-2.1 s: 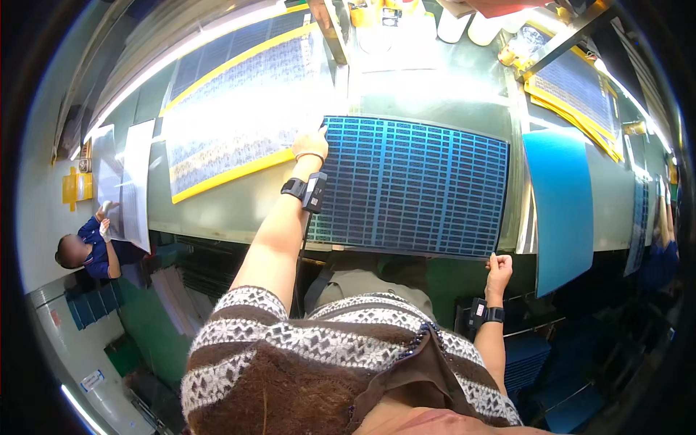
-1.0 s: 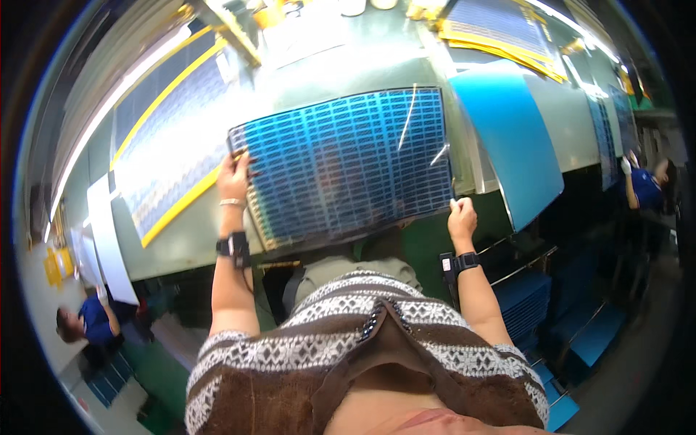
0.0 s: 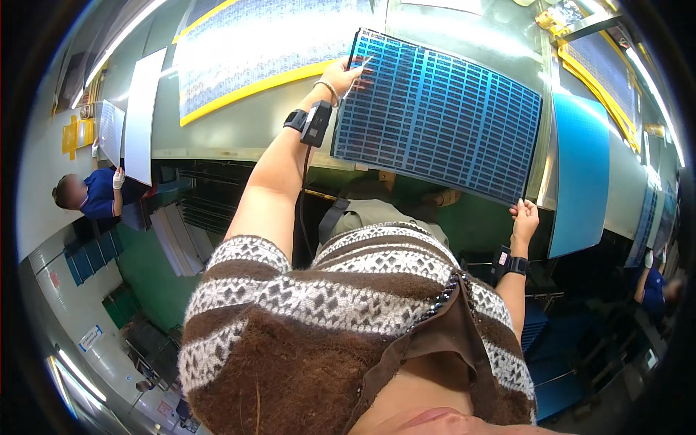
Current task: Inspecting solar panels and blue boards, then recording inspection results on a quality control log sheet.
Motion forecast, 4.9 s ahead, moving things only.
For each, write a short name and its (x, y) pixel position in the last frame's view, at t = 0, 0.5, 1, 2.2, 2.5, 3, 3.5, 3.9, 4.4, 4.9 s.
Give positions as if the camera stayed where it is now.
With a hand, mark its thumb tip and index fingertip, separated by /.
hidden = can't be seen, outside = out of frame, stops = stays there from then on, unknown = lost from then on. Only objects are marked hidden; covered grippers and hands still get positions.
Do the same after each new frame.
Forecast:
transparent film with black rectangular grid: (442, 116) (385, 82) (260, 93) (290, 80) stops
transparent film with dense black stripes: hidden hidden hidden (565, 181) (572, 169) (596, 165) (471, 139) (420, 130) (408, 136) (436, 115)
left hand: (363, 68)/(366, 60) (277, 62)/(278, 54) (203, 148)/(206, 145) (535, 183)/(533, 178) (546, 188)/(541, 182) (497, 106)/(508, 113) (335, 90)/(370, 103) (333, 118)/(337, 120) (306, 165)/(305, 171) (318, 154)/(313, 156)
right hand: (521, 198)/(521, 201) (543, 221)/(559, 226) (558, 248)/(568, 233) (574, 246)/(574, 248) (587, 244)/(584, 248) (633, 304)/(637, 297) (555, 129)/(554, 127) (548, 137)/(554, 143) (474, 218)/(473, 224) (508, 197)/(508, 200)

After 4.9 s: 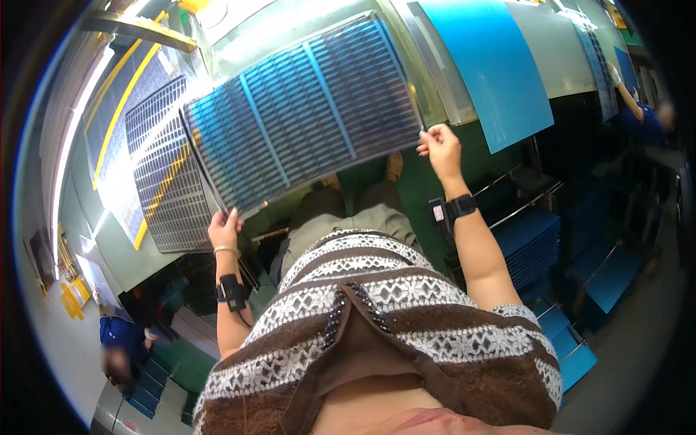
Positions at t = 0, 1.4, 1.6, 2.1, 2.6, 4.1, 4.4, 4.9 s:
transparent film with dense black stripes: (299, 111) (310, 107) (313, 107) (305, 115) stops
left hand: (234, 209)/(233, 213) (243, 201)/(238, 208) (244, 199)/(239, 205) (238, 203)/(234, 211) (236, 204)/(233, 211) (241, 209)/(239, 189) (240, 208)/(237, 189) (223, 109)/(203, 102)
right hand: (422, 133)/(425, 136) (433, 131)/(438, 136) (437, 132)/(443, 135) (429, 130)/(435, 134) (426, 135)/(434, 139) (391, 58)/(390, 41) (380, 40)/(383, 23) (381, 40)/(384, 22)

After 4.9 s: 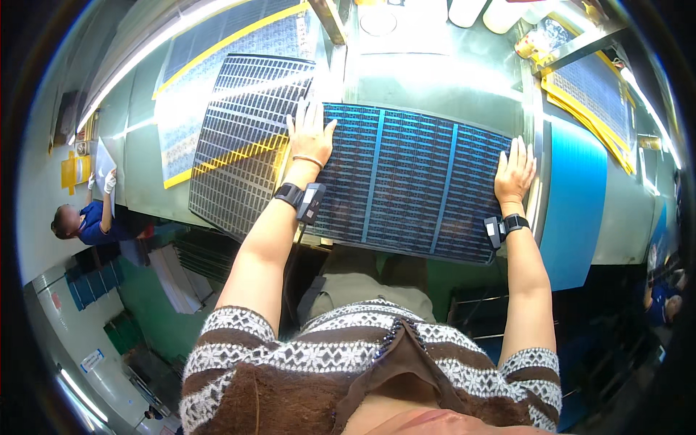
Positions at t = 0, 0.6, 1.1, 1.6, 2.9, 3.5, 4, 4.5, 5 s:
transparent film with black rectangular grid: (248, 139) (248, 139) (248, 139) (248, 139) (248, 139) (254, 127) (270, 167) (370, 169) (402, 180)
blue board: (411, 183) (411, 183) (411, 183) (409, 187) (453, 145) (428, 171) (424, 183) stops
left hand: (335, 123)/(319, 102) (336, 125)/(316, 102) (323, 142)/(296, 123) (302, 221)/(266, 223) (163, 186)/(188, 169) (246, 222)/(247, 223) (243, 272)/(243, 265) (276, 236)/(279, 229) (299, 217)/(298, 217)
right hand: (504, 154)/(516, 139) (499, 159)/(517, 142) (479, 285)/(489, 273) (482, 259)/(480, 270) (582, 213)/(578, 207) (518, 168)/(524, 171) (388, 107)/(382, 116) (467, 225)/(467, 226) (480, 266)/(478, 266)

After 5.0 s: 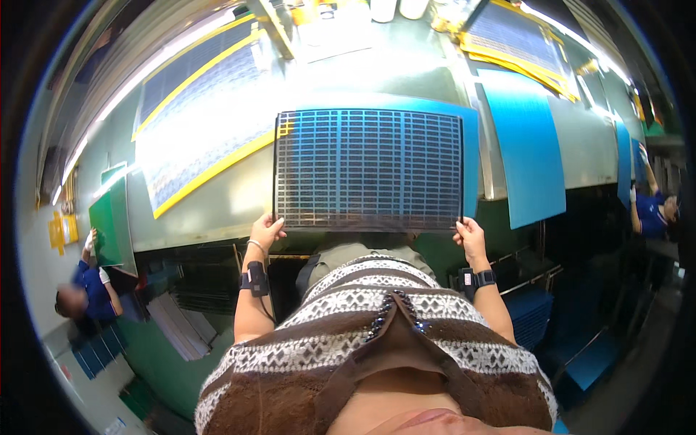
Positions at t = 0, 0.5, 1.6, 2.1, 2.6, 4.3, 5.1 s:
transparent film with black rectangular grid: (368, 169) (375, 153) (377, 160) (384, 156) (390, 158) (391, 164) (382, 163)
left hand: (282, 218)/(281, 219) (282, 202)/(279, 203) (286, 205)/(283, 207) (289, 199)/(283, 200) (297, 206)/(287, 207) (318, 114)/(301, 96) (315, 113)/(295, 97)
right hand: (459, 220)/(457, 222) (469, 206)/(470, 207) (470, 212)/(472, 219) stops

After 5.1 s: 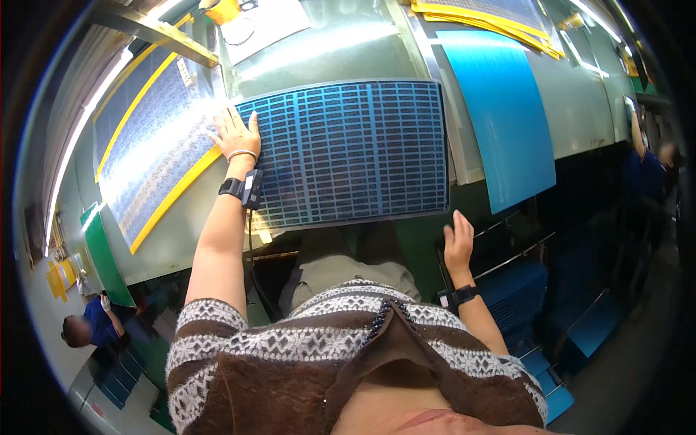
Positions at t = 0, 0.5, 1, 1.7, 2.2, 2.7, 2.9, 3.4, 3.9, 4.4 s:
transparent film with black rectangular grid: (343, 152) (339, 150) (364, 157) (361, 159) (362, 161) (359, 164) (359, 166) (361, 166) (358, 162) (358, 154)
blue board: (343, 152) (343, 152) (343, 152) (343, 152) (343, 152) (343, 152) (343, 152) (343, 152) (343, 152) (358, 161)
left hand: (258, 116)/(233, 104) (424, 169)/(428, 139) (284, 145)/(252, 139) (348, 142)/(332, 118) (268, 136)/(240, 126) (260, 141)/(240, 131) (260, 142)/(238, 131) (282, 143)/(254, 125) (284, 217)/(259, 206) (280, 239)/(289, 244)
right hand: (447, 225)/(454, 210) (449, 204)/(446, 213) (461, 176)/(471, 158) (372, 154)/(364, 133) (445, 176)/(454, 151) (433, 101)/(442, 81) (431, 97)/(442, 77) (395, 124)/(399, 96) (440, 236)/(431, 226) (464, 191)/(460, 192)

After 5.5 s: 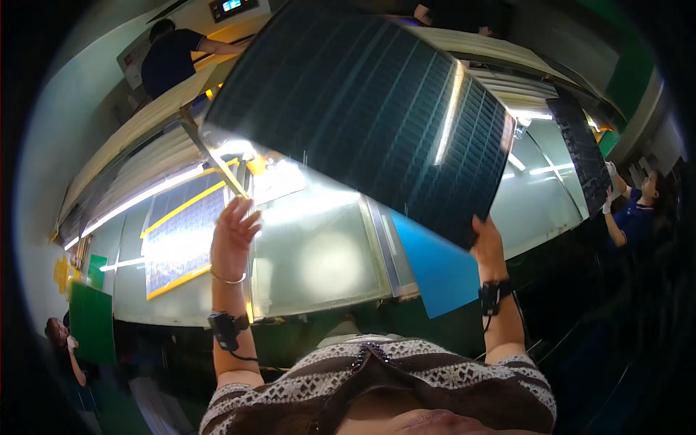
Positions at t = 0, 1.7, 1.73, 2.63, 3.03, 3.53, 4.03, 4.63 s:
blue board: (440, 266) (420, 259) (421, 256) (489, 312) (476, 273) (391, 190) (281, 210) (254, 226)
left hand: (226, 223)/(244, 206) (306, 298)/(293, 269) (300, 297)/(288, 269) (408, 233)/(410, 240) (428, 239)/(429, 244) (357, 200)/(358, 204) (277, 223)/(285, 222) (256, 237)/(262, 247)
right hand: (473, 215)/(470, 197) (453, 291)/(447, 294) (449, 288)/(445, 291) (468, 354)/(466, 353) (458, 320)/(453, 320) (455, 250)/(451, 249) (424, 211)/(421, 212) (374, 137)/(374, 133)

